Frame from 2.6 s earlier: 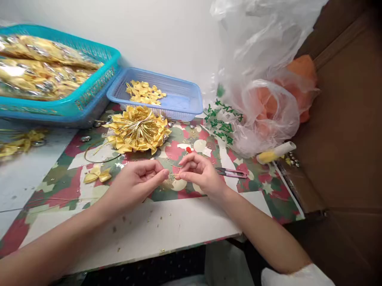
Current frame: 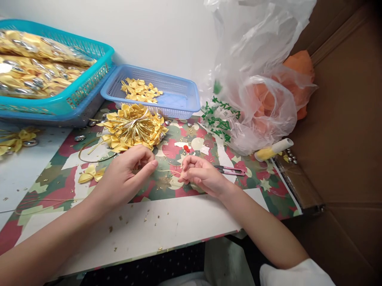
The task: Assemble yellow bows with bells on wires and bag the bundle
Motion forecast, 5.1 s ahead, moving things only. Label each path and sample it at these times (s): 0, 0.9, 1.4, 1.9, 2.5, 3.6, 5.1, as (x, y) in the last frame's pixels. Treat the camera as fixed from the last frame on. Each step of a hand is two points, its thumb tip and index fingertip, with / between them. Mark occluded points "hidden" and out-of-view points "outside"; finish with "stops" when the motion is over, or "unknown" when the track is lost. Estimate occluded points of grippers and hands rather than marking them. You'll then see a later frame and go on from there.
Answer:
needle with gold thread: (171, 169) (175, 179) (176, 180) (176, 177) (177, 181) (171, 182) (170, 183)
pink-handled thread snips: (230, 171) (230, 171) (230, 171) (230, 171) (230, 171) (188, 202) (199, 194)
left hand: (156, 160)/(150, 170) (171, 179)/(161, 196) (170, 178)/(169, 189) (169, 177)/(162, 189) (175, 181)/(177, 190) (170, 176)/(167, 191) (169, 175)/(160, 189)
right hand: (183, 176)/(186, 169) (184, 184)/(178, 185) (186, 180)/(181, 183) (190, 178)/(190, 182) (188, 177)/(181, 176) (199, 204)/(189, 213) (204, 189)/(191, 196)

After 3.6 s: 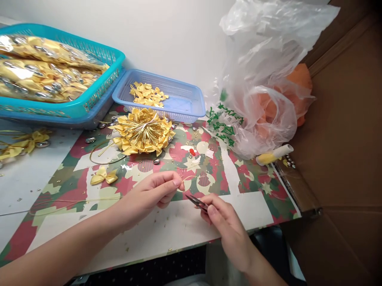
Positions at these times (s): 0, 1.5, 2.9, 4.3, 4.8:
needle with gold thread: (182, 184) (180, 185) (87, 144) (204, 180) (178, 139)
pink-handled thread snips: (200, 204) (209, 196) (228, 156) hidden hidden
left hand: (181, 179)/(177, 193) (180, 178)/(170, 191) (87, 129)/(87, 142) unknown
right hand: (209, 206)/(199, 215) (212, 192)/(199, 199) (222, 156)/(224, 160) (212, 129)/(209, 147) (181, 122)/(177, 139)

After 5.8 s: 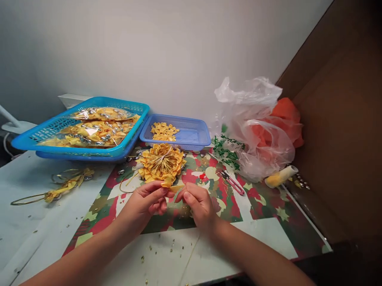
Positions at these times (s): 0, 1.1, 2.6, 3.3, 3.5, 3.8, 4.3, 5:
needle with gold thread: (183, 191) (176, 210) (177, 211) (178, 211) (178, 211) (178, 212) (179, 212) (175, 210)
yellow ribbon bow: (171, 188) (171, 203) (173, 206) (172, 207) (172, 207) stops
left hand: (170, 189)/(168, 189) (171, 204)/(174, 193) (169, 210)/(173, 199) (170, 211)/(174, 199) (170, 210)/(174, 199) (171, 211)/(174, 200) stops
right hand: (185, 193)/(178, 207) (178, 210)/(191, 220) (178, 212)/(187, 225) (179, 213)/(190, 224) (179, 213)/(190, 224) (179, 214)/(191, 224) (181, 213)/(192, 224) (175, 209)/(179, 221)

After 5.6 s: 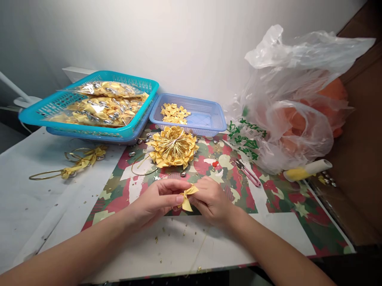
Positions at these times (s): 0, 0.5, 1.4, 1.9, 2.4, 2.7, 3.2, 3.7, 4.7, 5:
needle with gold thread: (189, 197) (190, 197) (198, 178) (200, 185) (194, 191) (192, 191) (192, 192) (191, 191) stops
yellow ribbon bow: (187, 197) (188, 197) (178, 191) (181, 188) stops
left hand: (186, 199)/(189, 188) (188, 199)/(190, 188) (181, 192)/(174, 193) (184, 184)/(181, 185) (186, 193)/(187, 178) (186, 194)/(186, 178) (185, 195)/(186, 179) (187, 196)/(187, 180) (186, 192)/(189, 177) (186, 192)/(189, 178)
right hand: (190, 196)/(193, 206) (191, 195)/(192, 205) (200, 177)/(196, 181) (204, 177)/(201, 183) (199, 189)/(197, 199) (198, 190)/(194, 200) (198, 191)/(194, 199) (196, 192)/(194, 203) (192, 188)/(188, 196) (192, 188)/(189, 197)

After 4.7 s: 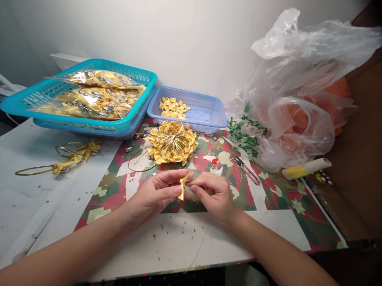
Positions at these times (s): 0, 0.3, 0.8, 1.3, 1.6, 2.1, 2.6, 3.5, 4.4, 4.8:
yellow ribbon bow: (182, 186) (183, 188) (184, 188) (184, 189) (181, 182) (183, 186) (186, 185) (187, 188) (172, 206) hidden
left hand: (185, 189)/(188, 174) (186, 190)/(189, 175) (188, 191)/(189, 176) (189, 192)/(190, 176) (185, 184)/(186, 171) (187, 189)/(189, 174) (188, 187)/(191, 173) (192, 191)/(197, 170) (170, 210)/(182, 191) (177, 185)/(182, 178)
right hand: (191, 186)/(188, 194) (192, 186)/(188, 194) (194, 187)/(187, 194) (193, 188)/(186, 195) (196, 185)/(183, 183) (191, 185)/(185, 192) (193, 184)/(190, 180) (189, 181)/(186, 185) unknown

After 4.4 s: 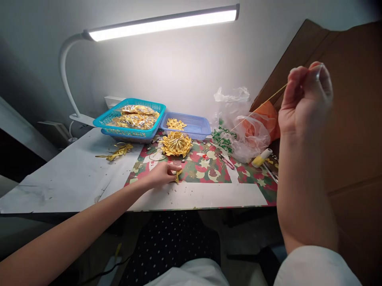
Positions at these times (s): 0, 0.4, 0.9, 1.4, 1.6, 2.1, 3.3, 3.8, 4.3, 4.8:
needle with gold thread: (282, 88) (250, 110) (195, 163) (192, 164) (191, 162) (191, 159) (216, 100) (270, 34) (329, 17) (352, 42)
yellow ribbon bow: (178, 176) (180, 163) (180, 169) (180, 169) (180, 169) (180, 169) (176, 168) (204, 165) (243, 162) (247, 164)
small silver bell: hidden hidden (188, 156) (189, 155) (190, 156) (191, 158) (203, 127) hidden hidden hidden
left hand: (177, 178)/(183, 171) (181, 163)/(183, 162) (190, 156)/(189, 160) (190, 155)/(187, 153) (191, 157)/(188, 155) (193, 158)/(191, 161) (175, 167)/(172, 170) (167, 175)/(166, 163) (199, 183)/(187, 164) (194, 217)/(209, 195)
right hand: (306, 68)/(289, 64) (263, 99)/(262, 95) (192, 161)/(196, 159) (192, 162)/(197, 161) (191, 160)/(197, 160) (190, 160)/(191, 157) (220, 81)/(216, 86) outside outside outside

